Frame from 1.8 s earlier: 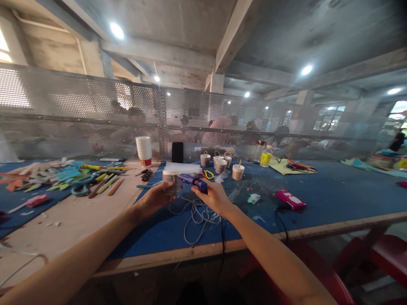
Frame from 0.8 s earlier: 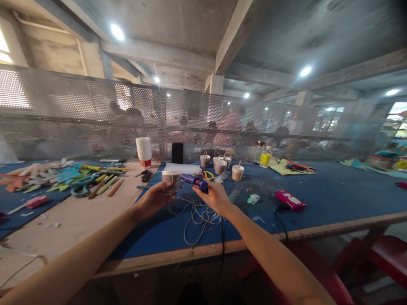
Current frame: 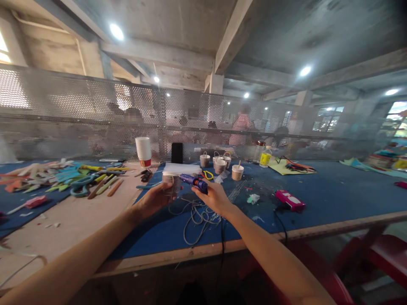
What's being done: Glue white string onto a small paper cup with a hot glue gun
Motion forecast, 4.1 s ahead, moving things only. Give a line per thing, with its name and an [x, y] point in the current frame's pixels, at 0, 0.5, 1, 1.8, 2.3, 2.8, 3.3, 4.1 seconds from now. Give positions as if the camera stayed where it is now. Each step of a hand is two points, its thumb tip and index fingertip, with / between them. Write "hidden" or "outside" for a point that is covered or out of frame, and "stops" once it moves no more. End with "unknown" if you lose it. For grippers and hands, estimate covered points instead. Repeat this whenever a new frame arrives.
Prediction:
blue hot glue gun: [195, 182] [194, 185] [206, 168] [220, 188] [225, 192] stops
right hand: [194, 190]/[195, 185] [192, 192]/[194, 189] [206, 172]/[208, 179] [222, 190]/[232, 195] [175, 186]/[181, 185] [185, 184]/[185, 182] [187, 177]/[189, 179] [188, 177]/[190, 179]

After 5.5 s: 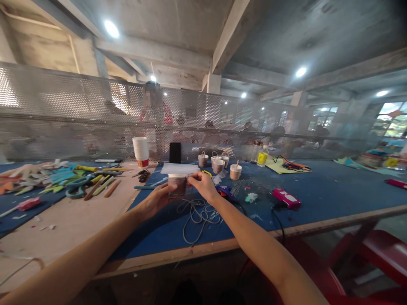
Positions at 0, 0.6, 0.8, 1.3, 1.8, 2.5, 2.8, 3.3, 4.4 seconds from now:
small paper cup with white string handle: [177, 184] [175, 185] [175, 185] [171, 181] [162, 177] [166, 179] [167, 179] stops
blue hot glue gun: [224, 191] [224, 191] [224, 191] [224, 191] [224, 191] [220, 191] [220, 183] [205, 165] [191, 177]
left hand: [178, 186]/[185, 181] [183, 193]/[186, 185] [183, 194]/[187, 186] [178, 187]/[182, 183] [170, 182]/[174, 179] [171, 185]/[176, 181] [172, 185]/[176, 181] [172, 185]/[176, 182] [173, 188]/[176, 185]
right hand: [187, 178]/[188, 179] [185, 181]/[187, 182] [185, 181]/[187, 182] [184, 181]/[187, 179] [180, 189]/[181, 191] [223, 191]/[231, 193] [222, 184]/[227, 193] [204, 171]/[203, 176] [189, 182]/[191, 181]

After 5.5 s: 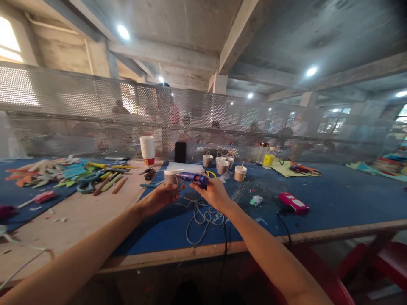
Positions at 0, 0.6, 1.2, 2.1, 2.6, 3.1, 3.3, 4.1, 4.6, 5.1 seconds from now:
blue hot glue gun: [195, 179] [195, 179] [195, 178] [196, 178] [197, 178] [197, 178] [196, 178] [198, 177] [212, 168] [221, 187]
right hand: [192, 184]/[196, 181] [192, 185]/[197, 182] [193, 185]/[197, 180] [194, 183]/[198, 179] [195, 183]/[198, 180] [195, 183]/[199, 179] [194, 184]/[198, 179] [196, 182]/[199, 180] [209, 174]/[210, 179] [224, 189]/[233, 195]

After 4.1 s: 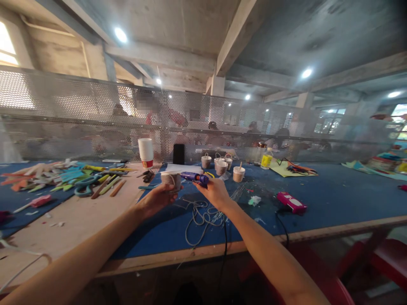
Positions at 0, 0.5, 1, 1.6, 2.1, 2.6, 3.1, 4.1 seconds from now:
blue hot glue gun: [196, 178] [210, 169] [220, 188] [225, 191] stops
right hand: [194, 183]/[198, 182] [207, 175]/[209, 180] [222, 190]/[231, 196] [174, 187]/[182, 186] [186, 178]/[189, 180] stops

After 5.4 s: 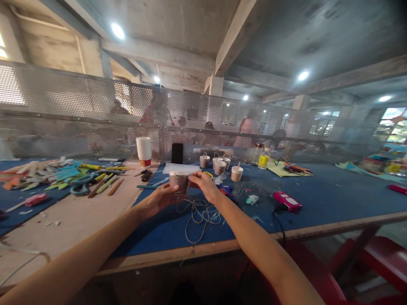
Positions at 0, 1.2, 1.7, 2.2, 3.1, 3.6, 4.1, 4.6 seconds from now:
small paper cup with white string handle: [178, 182] [176, 182] [173, 180] [172, 178] stops
blue hot glue gun: [225, 191] [225, 191] [222, 190] [223, 172] [190, 170] [195, 166] [196, 171] [195, 173]
left hand: [180, 187]/[186, 183] [176, 185]/[182, 181] [175, 185]/[179, 178] [174, 184]/[178, 179] [177, 184]/[181, 178] [176, 182]/[178, 177] [173, 181]/[175, 176] [172, 181]/[175, 177]
right hand: [188, 177]/[190, 178] [231, 266]/[222, 285] [224, 191]/[233, 193] [224, 174]/[224, 181] [187, 176]/[185, 176] [193, 173]/[193, 178] [192, 176]/[195, 186] [190, 178]/[192, 176]

